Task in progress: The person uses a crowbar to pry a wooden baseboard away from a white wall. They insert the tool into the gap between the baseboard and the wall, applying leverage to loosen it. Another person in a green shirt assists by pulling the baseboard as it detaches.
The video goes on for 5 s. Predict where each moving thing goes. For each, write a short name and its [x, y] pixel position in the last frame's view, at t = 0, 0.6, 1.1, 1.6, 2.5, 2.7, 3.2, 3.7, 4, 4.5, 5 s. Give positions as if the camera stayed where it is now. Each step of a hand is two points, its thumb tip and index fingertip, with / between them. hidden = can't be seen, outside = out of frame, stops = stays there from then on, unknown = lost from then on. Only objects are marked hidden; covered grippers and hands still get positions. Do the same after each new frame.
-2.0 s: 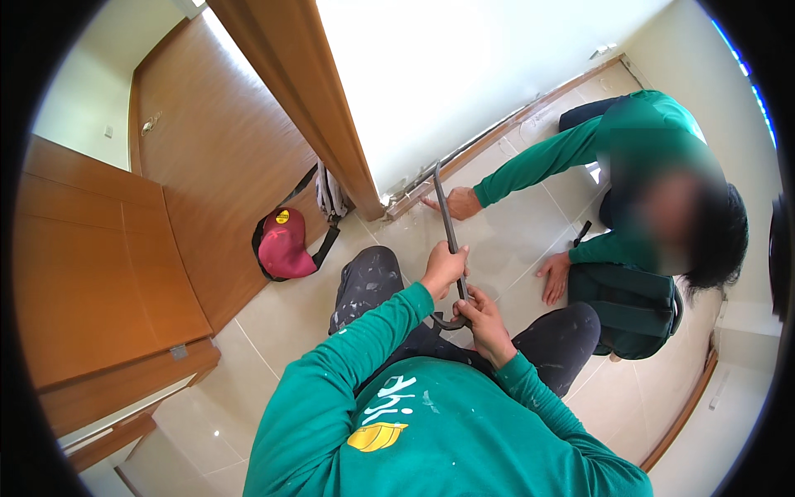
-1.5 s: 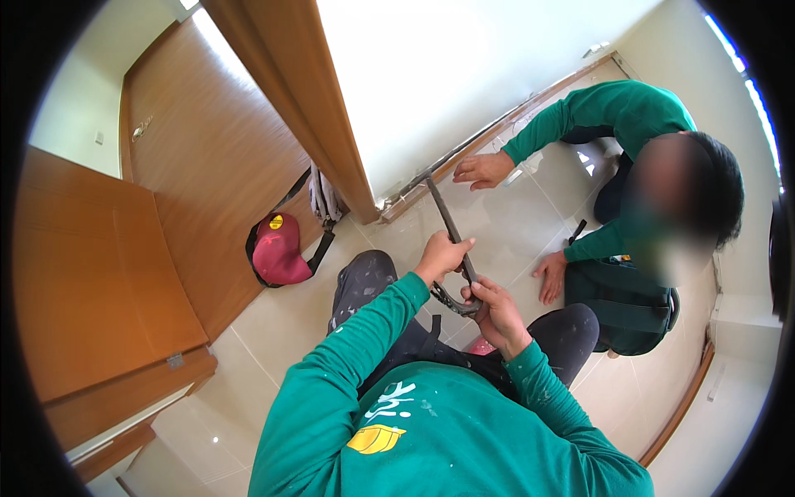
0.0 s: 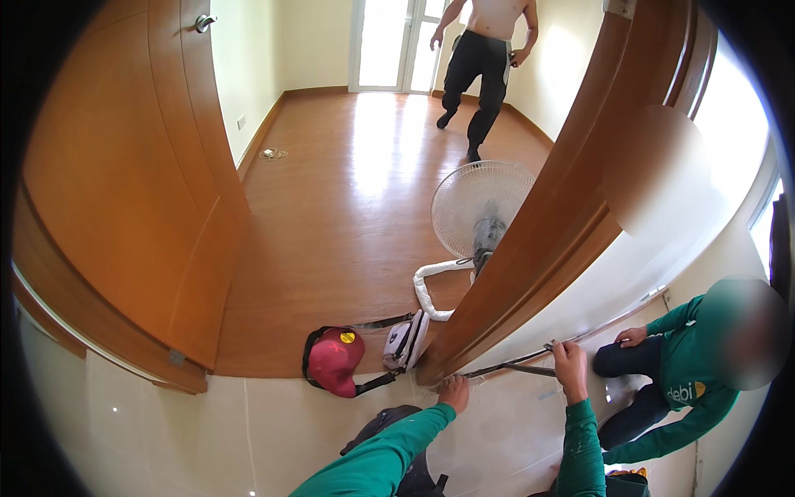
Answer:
dark metal crowbar: [533, 369] [530, 385] [535, 391] [539, 386] [573, 379] [593, 360] [590, 345] [581, 363] [580, 369] [589, 339] [588, 341]
long wooden baseboard: [547, 353] [562, 349] [556, 357] [550, 355] [568, 349] [564, 350] [563, 346] [562, 349] [562, 347] [561, 346] [568, 343]
right hand: [556, 342]/[557, 352] [550, 380]/[555, 387] [547, 388]/[550, 393] [543, 395]/[547, 399] [584, 389]/[587, 394] [604, 361]/[608, 367] [600, 327]/[605, 335] [586, 375]/[592, 381] [585, 389]/[589, 394] [600, 318]/[606, 327] [596, 331]/[602, 338]

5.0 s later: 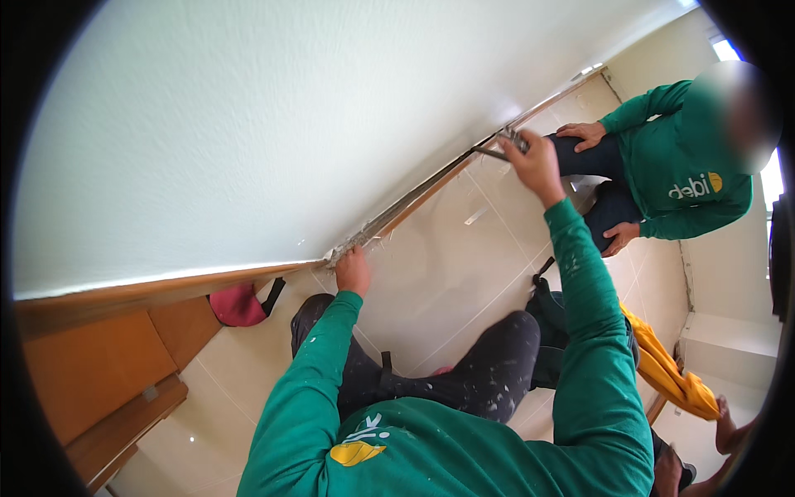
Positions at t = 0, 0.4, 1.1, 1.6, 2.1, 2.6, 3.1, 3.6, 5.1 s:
dark metal crowbar: [497, 154] [515, 147] [521, 164] [535, 149] [539, 126] [528, 130] [577, 132] [519, 262] [433, 306]
left hand: [357, 257]/[358, 255] [361, 252]/[360, 248] [364, 262]/[359, 259] [362, 261]/[356, 258] [362, 262]/[355, 257] [362, 260]/[356, 255] [359, 260]/[355, 255] [370, 256]/[360, 253] [496, 335]/[484, 337]
right hand: [504, 138]/[518, 145] [530, 122]/[540, 134] [551, 185]/[558, 194] [560, 153]/[568, 163] [551, 108]/[559, 120] [537, 118]/[547, 127] [617, 129]/[611, 130] [604, 228]/[593, 238] [430, 313]/[433, 320]

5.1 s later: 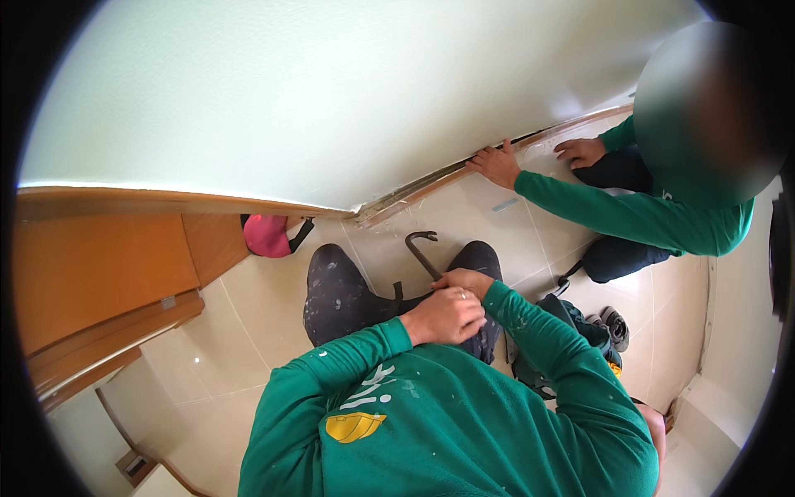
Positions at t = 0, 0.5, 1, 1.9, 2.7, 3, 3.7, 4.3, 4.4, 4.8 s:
dark metal crowbar: [437, 276] [435, 281] [437, 275] [421, 266] [449, 264] [470, 262] [470, 260] [484, 282] [484, 286] [478, 290]
long wooden baseboard: [514, 147] [504, 154] [498, 157] [495, 161] [493, 159] [495, 157] [493, 158] [494, 157] [495, 157] [505, 154]
left hand: [477, 315]/[467, 314] [373, 227]/[370, 218] [376, 220]/[375, 220] [376, 228]/[379, 225] [374, 222]/[376, 219] [372, 223]/[375, 219] [372, 221]/[374, 218] [371, 222]/[374, 216] [371, 222]/[374, 215] [374, 228]/[371, 210]
right hand: [432, 282]/[434, 289] [443, 297]/[448, 291] [451, 290]/[453, 282] [430, 278]/[437, 271] [461, 279]/[469, 277] [474, 287]/[482, 289] [471, 296]/[482, 301] [480, 307]/[486, 320] [480, 311]/[487, 323] [482, 319]/[490, 326]

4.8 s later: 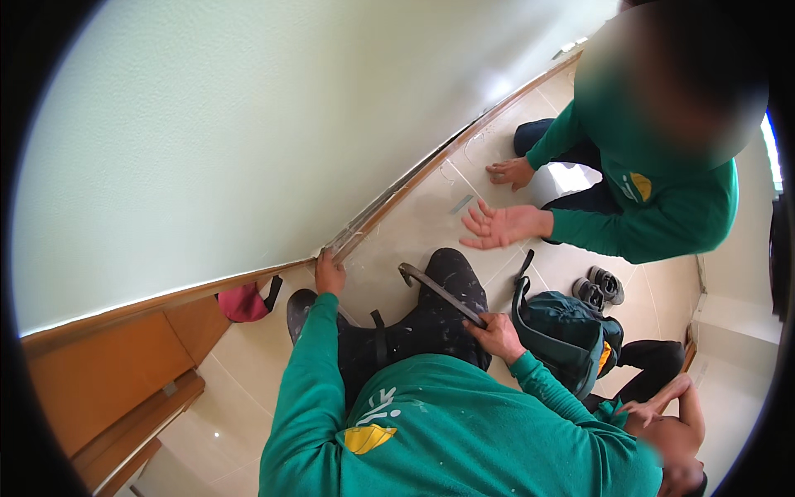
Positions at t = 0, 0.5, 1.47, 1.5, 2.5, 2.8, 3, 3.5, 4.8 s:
dark metal crowbar: [452, 299] [491, 257] [555, 210] [555, 206] [516, 166] stops
left hand: [340, 265]/[332, 249] [334, 305]/[319, 289] unknown
right hand: [467, 323]/[478, 328] [484, 288]/[490, 301] [555, 199]/[552, 201] [553, 198]/[552, 199] [409, 323]/[411, 309] [363, 271]/[370, 272] [349, 264]/[365, 265] [337, 245]/[344, 245] [334, 246]/[329, 250]

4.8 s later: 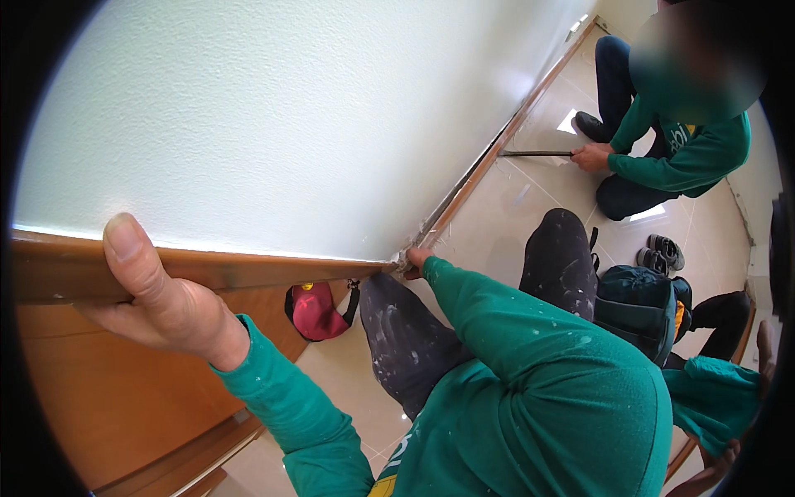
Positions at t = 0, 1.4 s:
left hand: [116, 216]/[81, 217] [109, 184]/[106, 186]

